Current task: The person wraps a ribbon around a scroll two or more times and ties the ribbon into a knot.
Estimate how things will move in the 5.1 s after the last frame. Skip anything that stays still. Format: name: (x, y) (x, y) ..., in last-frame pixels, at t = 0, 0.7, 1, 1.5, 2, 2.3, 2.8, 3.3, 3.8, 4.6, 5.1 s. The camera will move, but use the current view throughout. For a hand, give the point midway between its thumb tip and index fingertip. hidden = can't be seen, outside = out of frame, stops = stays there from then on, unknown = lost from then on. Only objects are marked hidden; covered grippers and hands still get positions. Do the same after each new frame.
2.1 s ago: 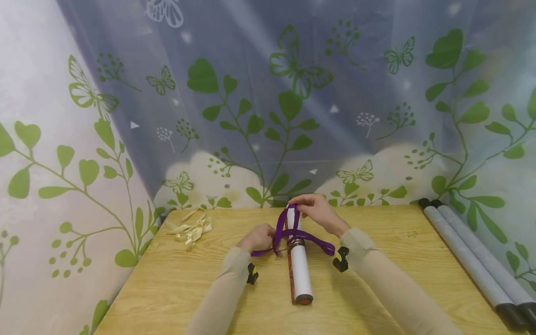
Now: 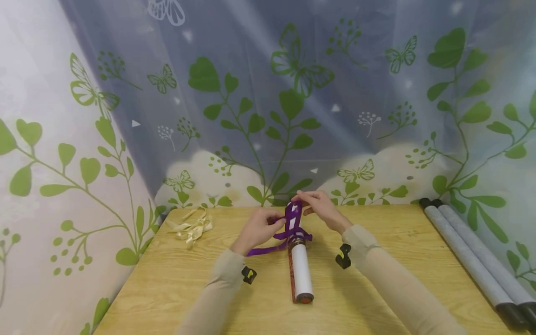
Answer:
left hand: (285, 219) (321, 247) (323, 245) (294, 218) (291, 205) (287, 205) stops
right hand: (294, 195) (296, 196) (297, 196) (297, 201) (294, 204) (298, 202) (294, 236) (296, 230) (303, 225) (301, 228) (302, 234)

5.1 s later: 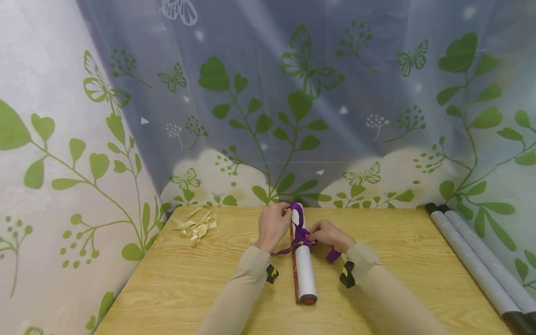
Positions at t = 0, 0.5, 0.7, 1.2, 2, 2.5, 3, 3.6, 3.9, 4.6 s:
left hand: (290, 206) (290, 206) (289, 206) (289, 208) (267, 227) (260, 233) (259, 234) (257, 234) (256, 233) (253, 234)
right hand: (306, 235) (305, 233) (306, 235) (305, 227) (314, 227) (318, 226) (326, 230) (332, 233) (334, 235) (343, 236)

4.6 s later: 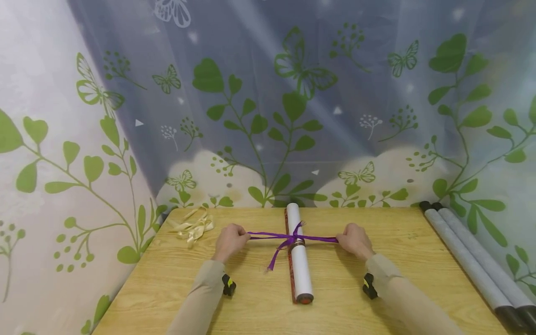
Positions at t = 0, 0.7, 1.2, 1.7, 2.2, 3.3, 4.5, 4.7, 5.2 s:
white scroll with red edge: (298, 252) (298, 252) (298, 252) (298, 252) (298, 252) (301, 252) (335, 252) (344, 250) (365, 251)
purple ribbon: (294, 238) (292, 239) (293, 238) (291, 238) (294, 237) (294, 236) (320, 240) (328, 240) (348, 241)
left hand: (249, 235) (252, 228) (266, 217) (273, 219) (283, 223) (291, 233) (294, 238) (292, 240) (284, 248)
right hand: (339, 236) (335, 230) (317, 216) (310, 220) (304, 221) (295, 230) (329, 235) (336, 235) (356, 234)

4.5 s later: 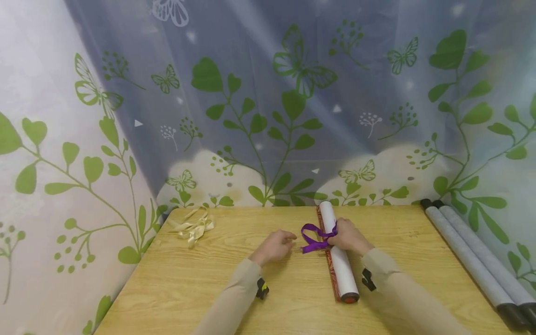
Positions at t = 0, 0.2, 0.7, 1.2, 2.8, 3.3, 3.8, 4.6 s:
white scroll with red edge: (336, 250) (344, 249) (366, 250) (386, 250) hidden hidden (432, 248) (434, 247)
purple ribbon: (321, 239) (329, 239) (349, 240) (368, 237) hidden hidden (408, 233) (431, 232)
left hand: (294, 237) (292, 239) (285, 247) (280, 248) (234, 241) (218, 231) (212, 232) (212, 237)
right hand: (329, 233) (337, 233) (356, 233) (377, 233) unknown

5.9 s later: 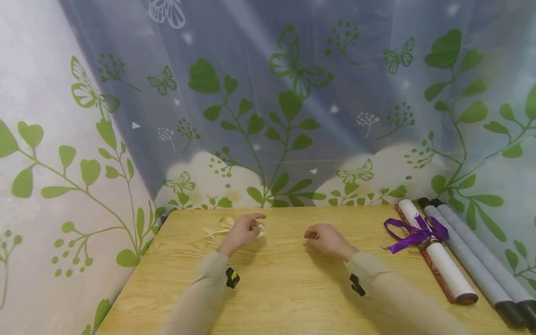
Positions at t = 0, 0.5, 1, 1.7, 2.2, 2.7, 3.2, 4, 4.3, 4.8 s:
cream ribbon: (224, 228) (251, 233) (277, 234) (299, 218) (299, 241) (297, 245) (292, 228) (292, 245) stops
left hand: (264, 220) (287, 222) (262, 208) (232, 214) (229, 221) (206, 222) (192, 226) (200, 229) (230, 239) (225, 244)
right hand: (304, 235) (285, 232) (317, 207) (364, 190) (376, 190) (393, 207) (402, 208) unknown

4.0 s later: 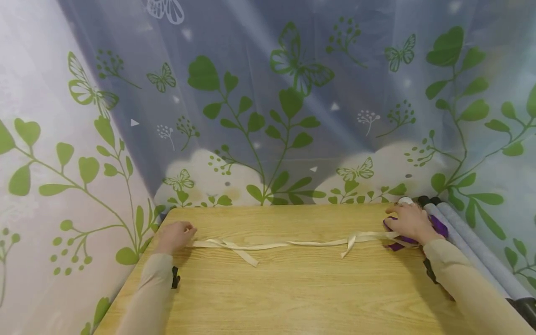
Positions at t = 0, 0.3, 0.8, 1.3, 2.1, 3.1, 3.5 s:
left hand: (200, 227) (230, 237) (225, 242) (215, 244) (192, 242) (220, 234) (229, 235)

